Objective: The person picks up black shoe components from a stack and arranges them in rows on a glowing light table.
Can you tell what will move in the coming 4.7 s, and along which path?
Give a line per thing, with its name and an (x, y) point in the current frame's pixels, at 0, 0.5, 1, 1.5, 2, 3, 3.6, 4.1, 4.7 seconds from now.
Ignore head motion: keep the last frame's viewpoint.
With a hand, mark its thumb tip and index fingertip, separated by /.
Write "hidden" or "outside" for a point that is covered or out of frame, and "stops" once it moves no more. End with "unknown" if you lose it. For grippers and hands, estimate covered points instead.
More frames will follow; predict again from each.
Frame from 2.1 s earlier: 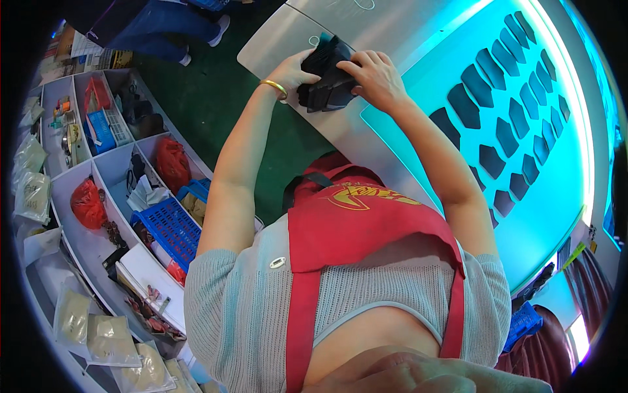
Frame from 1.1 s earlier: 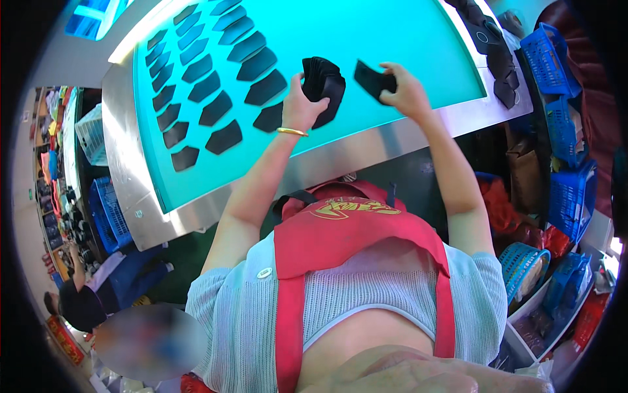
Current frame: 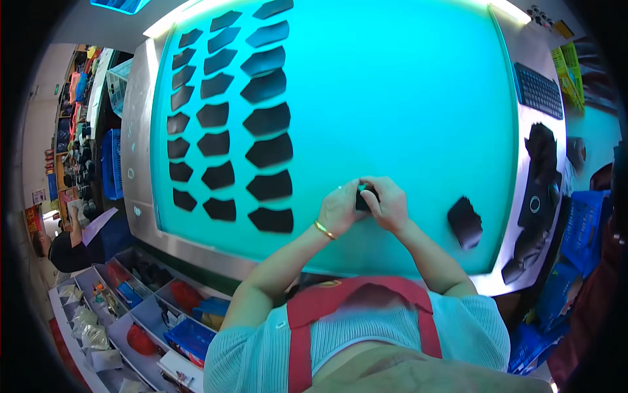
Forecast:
stack of black shoe components: (364, 198) (355, 18) (348, 27) (354, 148) (345, 226) (350, 234) (353, 257) (364, 243) (406, 17)
black pointed shoe piece: hidden hidden hidden hidden hidden (340, 139) (349, 155) stops
black pointed shoe piece: hidden hidden hidden hidden (342, 177) (342, 177) (344, 182) (345, 190) (349, 194)
black pointed shoe piece: hidden hidden hidden hidden (341, 195) (341, 195) (330, 215) (342, 216) (342, 216)
left hand: (367, 206)/(360, 172) (359, 10)/outside (346, 26)/(342, 10) (357, 160)/(348, 119) (342, 236)/(340, 212) (343, 249)/(351, 222) (348, 259)/(351, 251) (356, 248)/(361, 235) (385, 147)/(392, 125)
right hand: (362, 192)/(363, 180) outside (347, 9)/(348, 10) (353, 139)/(354, 117) (346, 227)/(351, 216) (338, 144)/(338, 111) (334, 231)/(325, 201) (353, 200)/(357, 167) (402, 1)/(411, 7)

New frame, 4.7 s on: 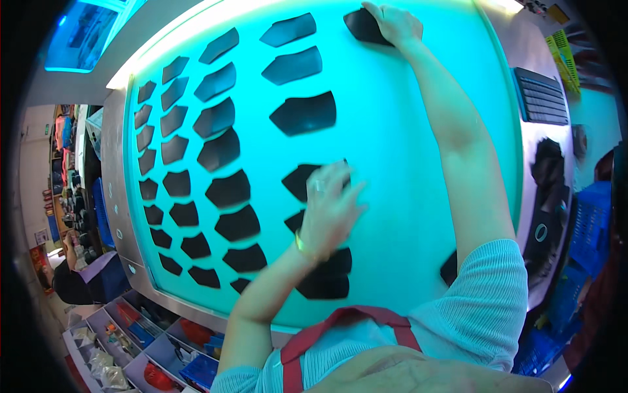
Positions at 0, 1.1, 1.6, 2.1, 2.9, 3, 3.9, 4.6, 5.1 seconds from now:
black pointed shoe piece: hidden (380, 137) (375, 140) (395, 135) (359, 121) (324, 137) (303, 159) stops
black pointed shoe piece: (309, 181) (309, 181) (309, 181) (309, 181) (312, 180) (314, 180) (316, 205) stops
black pointed shoe piece: (317, 226) (317, 226) (317, 226) (317, 226) (317, 226) (317, 226) (309, 243) (318, 241) (317, 240)
black pointed shoe piece: hidden (365, 29) (368, 43) stops
black pointed shoe piece: hidden (363, 49) (367, 75) hidden hidden hidden hidden hidden hidden
left hand: (360, 208)/(364, 184) (375, 283)/(382, 271) (383, 155)/(383, 145) (378, 143)/(378, 142) (343, 189)/(334, 172) (344, 193)/(335, 178) (340, 308)/(338, 292) (335, 303)/(336, 288) (323, 304)/(326, 296)
right hand: (362, 6)/(375, 12) (349, 41)/(365, 20) (360, 98)/(371, 68) (400, 106)/(402, 91) (371, 108)/(367, 96) (331, 122)/(326, 110) (330, 256)/(322, 229) (343, 255)/(330, 235) unknown

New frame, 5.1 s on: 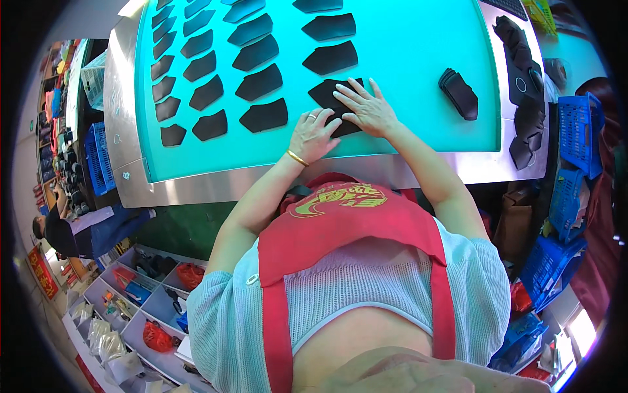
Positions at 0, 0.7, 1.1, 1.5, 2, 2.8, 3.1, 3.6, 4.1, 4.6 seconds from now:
thick stack of black shoe components: (458, 94) (458, 94) (458, 94) (453, 94) (454, 94) (444, 95) (436, 112) (447, 66) outside outside
black pointed shoe piece: (337, 123) (341, 121) (337, 124) (344, 122) (349, 120) stops
left hand: (336, 137)/(339, 120) (326, 134)/(329, 126) (332, 104)/(336, 90) (346, 127)/(347, 111) (298, 77)/(304, 60) (354, 80)/(354, 65) (423, 129)/(432, 101) (393, 12)/(389, 3) outside outside

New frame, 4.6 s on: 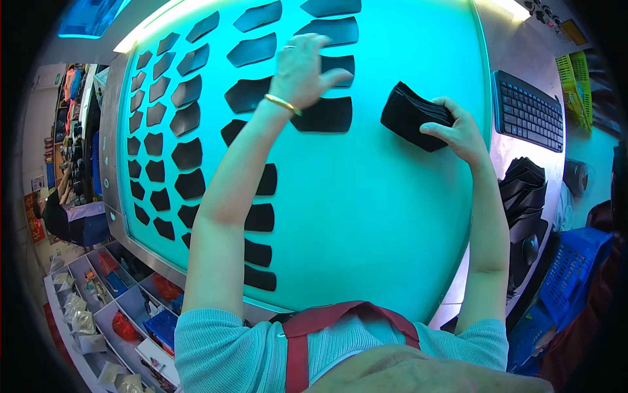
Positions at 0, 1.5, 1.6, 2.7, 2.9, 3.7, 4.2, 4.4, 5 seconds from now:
thick stack of black shoe components: (417, 117) (415, 117) (409, 166) (326, 198) hidden hidden hidden hidden hidden
black pointed shoe piece: hidden hidden hidden (323, 153) (323, 153) (323, 153) (319, 155) (326, 168) (322, 172)
black pointed shoe piece: hidden hidden hidden hidden (330, 218) (333, 232) (326, 240) stops
black pointed shoe piece: hidden hidden hidden hidden (320, 271) (319, 287) stops
black pointed shoe piece: hidden hidden hidden hidden (414, 155) (413, 187) (411, 158) (413, 189) (413, 195)
black pointed shoe piece: hidden hidden hidden hidden hidden (420, 179) (420, 179) (420, 179) (419, 158)
left hand: (343, 72)/(330, 39) (409, 147)/(411, 101) (402, 196)/(407, 154) (317, 221)/(315, 186) (312, 273)/(312, 249) (336, 230)/(335, 221) (337, 170)/(336, 160) (341, 183)/(339, 178) (401, 166)/(406, 157)
right hand: (421, 124)/(424, 111) (417, 117)/(419, 94) (412, 169)/(416, 144) (330, 215)/(329, 185) (319, 278)/(322, 247) (386, 218)/(413, 182) (379, 195)/(401, 161) (378, 216)/(404, 184) (406, 84)/(402, 71)

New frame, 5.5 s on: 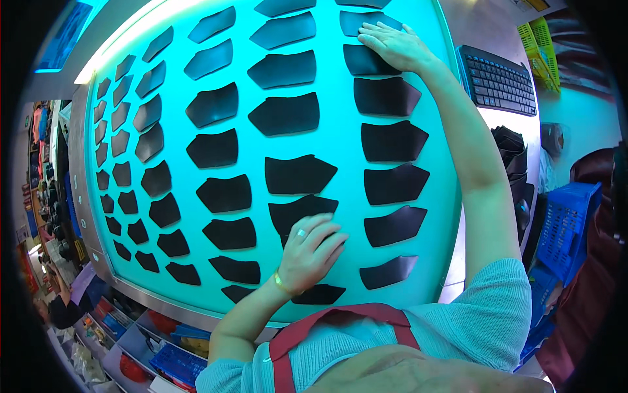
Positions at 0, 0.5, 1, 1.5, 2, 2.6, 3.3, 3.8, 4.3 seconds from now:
black pointed shoe piece: (319, 294) (319, 294) (317, 287) (318, 278) (316, 286) stops
black pointed shoe piece: (371, 60) hidden hidden hidden hidden hidden hidden hidden (391, 70)
black pointed shoe piece: (368, 24) hidden hidden hidden hidden hidden hidden hidden (393, 40)
black computer mouse: (523, 216) (523, 216) (523, 216) (523, 216) (523, 216) (523, 216) (523, 216) (519, 213) (508, 194)
left hand: (339, 246)/(344, 236) (309, 306)/(311, 303) (327, 299)/(334, 292) (315, 280)/(325, 273) (270, 286)/(267, 280) (266, 283)/(260, 279) (324, 231)/(316, 225) (293, 295)/(270, 296) (302, 295)/(281, 298)
right hand: (367, 40)/(363, 28) (439, 143)/(433, 122) (386, 222)/(398, 185) (367, 278)/(381, 250) (351, 310)/(356, 293) (324, 307)/(325, 286) (408, 323)/(402, 308) (513, 226)/(519, 217) (504, 201)/(522, 188)

